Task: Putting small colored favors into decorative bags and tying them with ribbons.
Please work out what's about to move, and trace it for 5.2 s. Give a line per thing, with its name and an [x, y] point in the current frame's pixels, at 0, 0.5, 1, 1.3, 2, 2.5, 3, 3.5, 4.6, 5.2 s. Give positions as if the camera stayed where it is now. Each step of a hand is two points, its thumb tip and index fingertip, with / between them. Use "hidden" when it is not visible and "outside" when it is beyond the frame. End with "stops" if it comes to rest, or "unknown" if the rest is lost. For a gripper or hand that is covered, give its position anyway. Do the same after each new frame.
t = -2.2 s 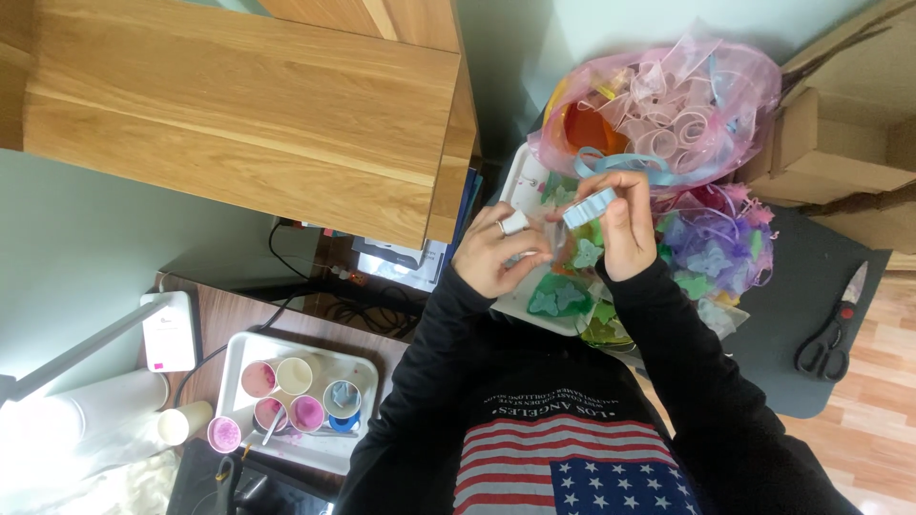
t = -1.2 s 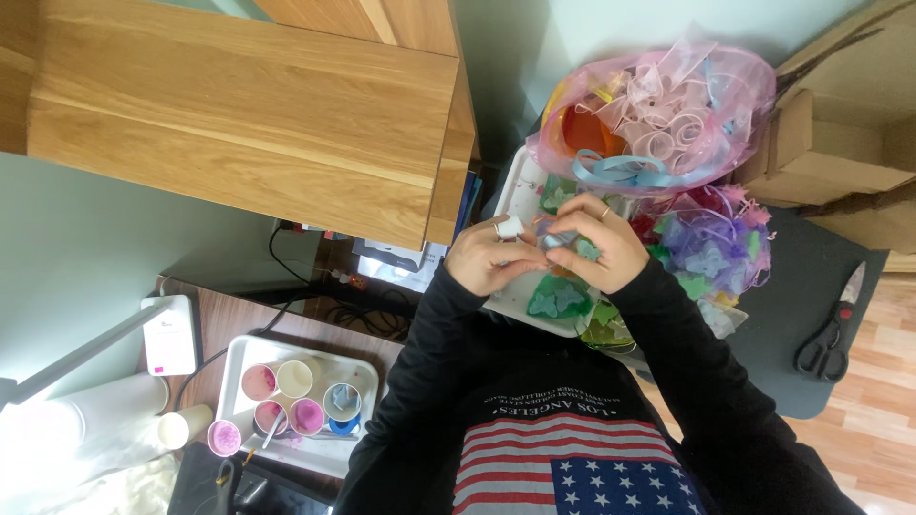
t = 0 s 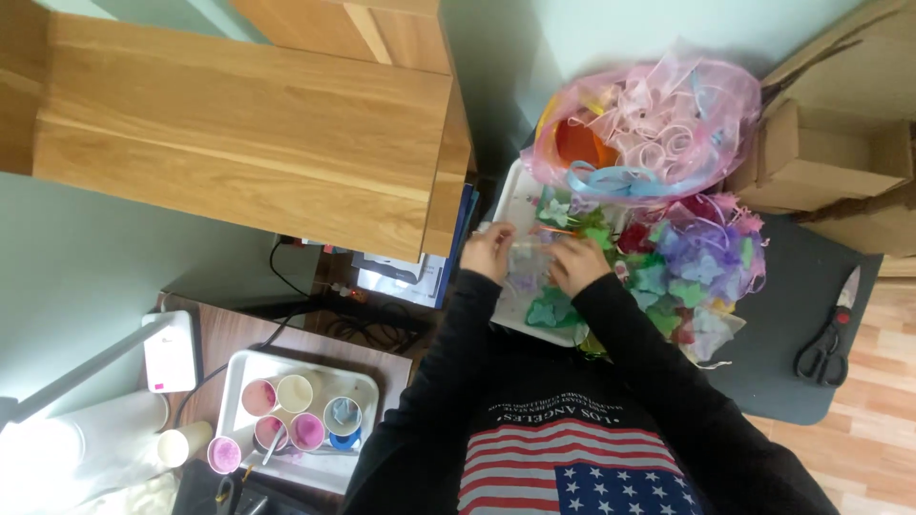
light blue butterfly favor: [524, 262] [525, 266] [535, 264] [544, 257] [570, 235] [573, 245] [576, 241] [564, 242] hidden hidden
pale pink organza bag: [527, 266] [525, 272] [529, 266] [541, 258] [567, 235] [574, 242] [577, 236] [568, 236] [585, 268] [561, 275]
left hand: [511, 237]/[511, 230] [515, 256]/[513, 248] [527, 253]/[522, 246] [536, 241]/[532, 235] [567, 263]/[561, 232] [556, 228]/[558, 220] [555, 220]/[563, 218] [542, 212]/[547, 205] [581, 256]/[592, 256] [550, 230]/[528, 213]
right hand: [550, 265]/[545, 252] [537, 256]/[535, 250] [550, 253]/[547, 243] [564, 245]/[565, 239] [569, 252]/[598, 203] [592, 241]/[610, 209] [613, 232]/[606, 219] [607, 241]/[599, 223] [563, 281]/[566, 265] [583, 251]/[589, 244]

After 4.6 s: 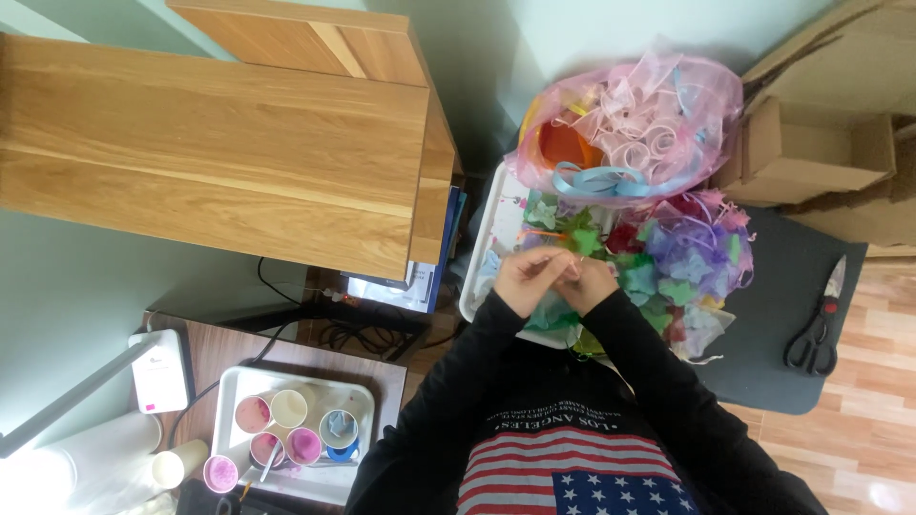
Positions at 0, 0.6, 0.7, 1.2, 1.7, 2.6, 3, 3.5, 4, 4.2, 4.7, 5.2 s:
pale pink organza bag: [568, 272] [545, 278] [548, 278] [559, 262] [582, 224] [572, 213] stops
orange organza bag with favors: hidden [559, 256] [559, 256] [559, 256] [559, 256] [568, 245] [585, 253] [671, 222] [675, 230] [677, 227] [671, 231] [631, 249]
green organza bag with favors: [547, 213] [547, 213] [547, 213] [547, 213] [547, 213] [547, 213] [547, 213] [547, 213] [567, 202] [568, 216] [566, 220] [558, 203]
light blue butterfly favor: hidden hidden hidden hidden hidden [556, 257] [556, 257] [550, 259] [559, 255] [563, 253] [574, 247] [574, 247]
left hand: [563, 261]/[574, 260] [535, 231]/[512, 214] [545, 237]/[522, 212] [529, 255]/[516, 221] [494, 262]/[477, 247] [535, 267]/[528, 250] [563, 272]/[536, 229] [553, 276]/[530, 246] [582, 240]/[537, 178] [581, 260]/[538, 201] [577, 267]/[543, 204] [566, 256]/[563, 208]
right hand: [548, 284]/[550, 268] [567, 253]/[573, 246] [568, 250]/[574, 242] [608, 215]/[615, 216] [627, 211]/[638, 205] [574, 255]/[571, 236] [607, 238]/[608, 230] [704, 217]/[706, 211] [706, 225]/[710, 217] [707, 225]/[710, 218] [703, 228]/[706, 220] [662, 242]/[663, 233]

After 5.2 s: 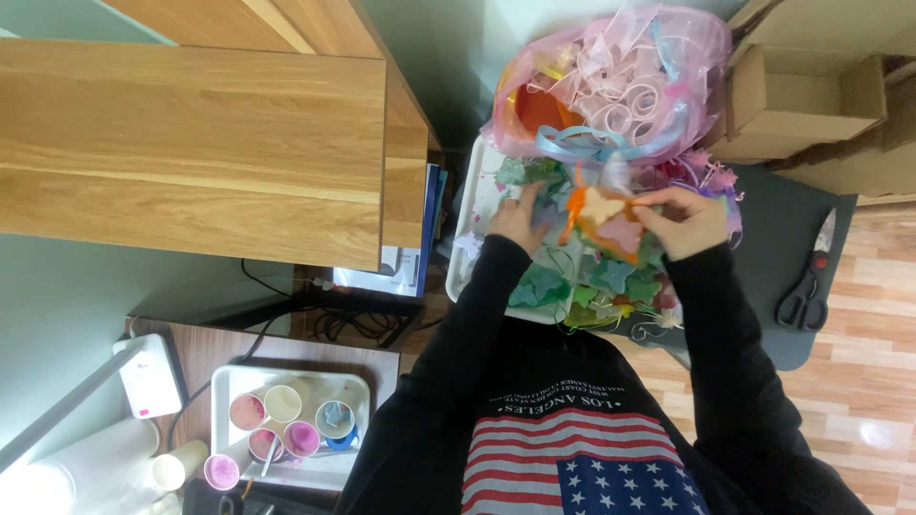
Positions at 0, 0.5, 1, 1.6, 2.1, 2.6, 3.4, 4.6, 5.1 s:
orange organza bag with favors: [607, 220] [541, 225] [534, 237] [556, 235] stops
green organza bag with favors: [532, 177] [511, 180] [511, 180] [511, 180] [511, 180] [511, 180] [511, 180] hidden hidden
white and pink butterfly favor: [468, 245] [468, 245] [468, 245] [479, 234] [488, 226] [511, 208] [506, 252] hidden hidden
left hand: [546, 232]/[540, 183] [537, 221]/[525, 198] [536, 258]/[527, 235] [467, 284]/[448, 275] [472, 276]/[461, 266] [489, 266]/[470, 244] [484, 277]/[463, 255] [542, 126]/[542, 122] [537, 119]/[537, 119]
right hand: [640, 211]/[640, 202] [555, 219]/[554, 211] [553, 225]/[554, 202] [479, 271]/[446, 243] [486, 244]/[486, 209] [517, 207]/[512, 216] [507, 245]/[510, 236] [580, 133]/[577, 113] [582, 138]/[593, 116]

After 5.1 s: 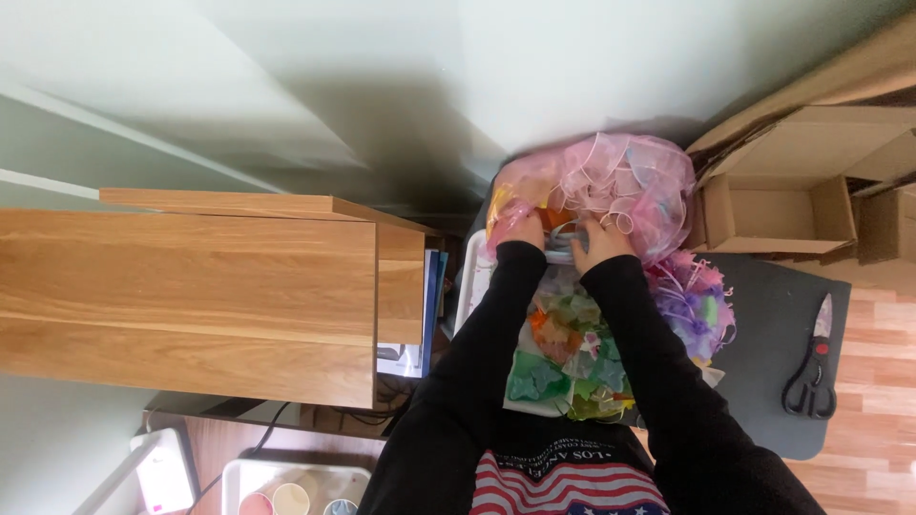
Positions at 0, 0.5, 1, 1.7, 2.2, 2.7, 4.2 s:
yellow organza bag: hidden hidden [541, 211] [554, 303] [615, 268] [639, 300] [481, 357]
red organza bag: hidden hidden [552, 212] [523, 295] [529, 232] [534, 216] [510, 243]
left hand: [529, 210]/[530, 208] [540, 233]/[537, 233] [548, 237]/[539, 222] [512, 307]/[501, 292] [522, 255]/[513, 253] [551, 244]/[536, 231] [484, 363]/[468, 361]
right hand: [573, 241]/[583, 219] [576, 245]/[585, 228] [581, 255]/[583, 234] [555, 319]/[569, 281] [642, 284]/[645, 287] [647, 297]/[667, 314] [499, 359]/[491, 348]

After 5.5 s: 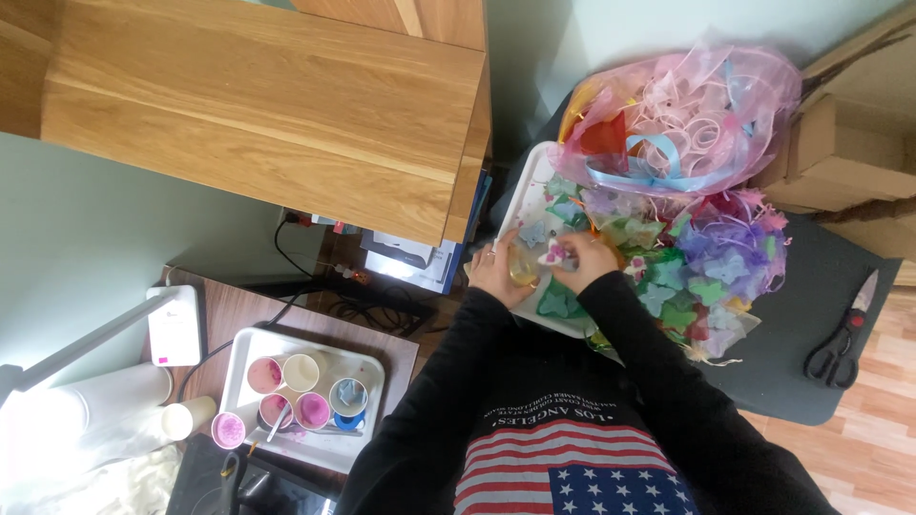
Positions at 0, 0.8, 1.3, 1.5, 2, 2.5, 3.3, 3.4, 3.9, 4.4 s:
white and pink butterfly favor: [554, 255] [541, 265] [537, 264] [536, 264] [535, 267] [506, 267] [519, 272] [523, 273] [532, 283] [542, 272]
light blue butterfly favor: [534, 233] [534, 233] [534, 233] hidden hidden hidden [586, 218] [588, 228] [568, 262] [565, 260]
yellow organza bag: [524, 263] [535, 262] [540, 261] [545, 251] [549, 249] [517, 247] [545, 260] [550, 261] [553, 272] [554, 262]
left hand: [536, 283]/[513, 228] [555, 281]/[532, 223] [550, 269]/[533, 227] [557, 285]/[532, 223] [540, 281]/[543, 258] [513, 271]/[508, 242] [521, 255]/[536, 230] [525, 256]/[540, 231] [534, 260]/[549, 240] [543, 256]/[552, 233]
right hand: [552, 269]/[558, 241] [544, 276]/[544, 253] [544, 273]/[543, 270] [562, 256]/[562, 253] [581, 230]/[580, 219] [543, 249]/[544, 218] [594, 237]/[597, 203] [598, 246]/[595, 210] [590, 271]/[581, 248] [581, 257]/[572, 243]

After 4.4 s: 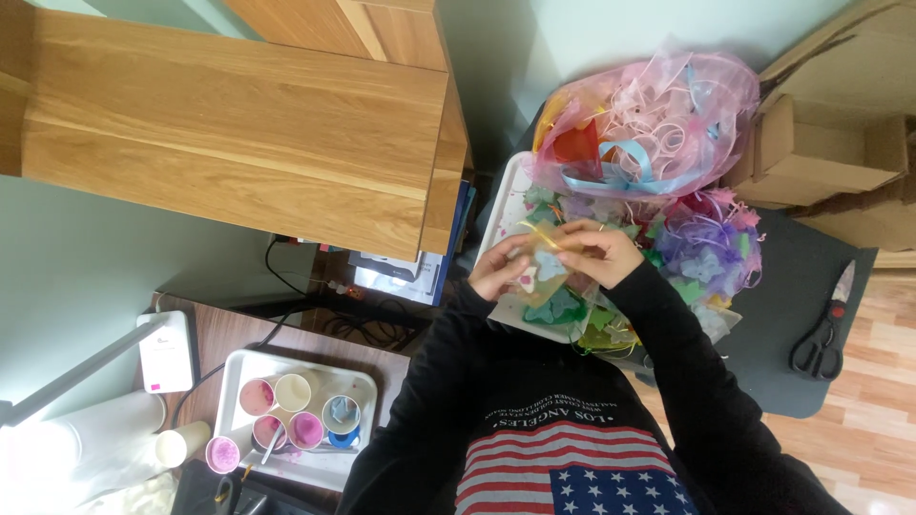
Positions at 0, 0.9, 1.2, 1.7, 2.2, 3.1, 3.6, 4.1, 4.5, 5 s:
white and pink butterfly favor: [527, 278] hidden hidden [522, 250] [515, 249] hidden hidden [519, 244] stops
light blue butterfly favor: [548, 265] hidden hidden [532, 230] [528, 232] hidden hidden [533, 227] stops
yellow organza bag: [538, 267] [532, 239] [533, 237] [527, 233] [524, 232] [538, 220] [534, 223] stops
red organza bag: [574, 145] [574, 145] [574, 145] [574, 145] [574, 145] [630, 171] [613, 213] [597, 244] [598, 245] [579, 249]
left hand: [526, 261]/[536, 238] [495, 223]/[510, 220] [477, 218]/[490, 218] [499, 197]/[505, 200] [505, 225]/[493, 205] [546, 219]/[543, 205] [574, 218]/[580, 202] [585, 269]/[583, 246] [574, 261]/[574, 226] [564, 260]/[559, 219]
right hand: [563, 262]/[553, 247] [576, 247]/[568, 229] [591, 252]/[586, 237] [575, 221]/[575, 211] [581, 200]/[584, 182] [647, 180]/[651, 168] [649, 236]/[653, 223] [578, 267]/[586, 253] [576, 264]/[602, 235] [582, 262]/[576, 252]

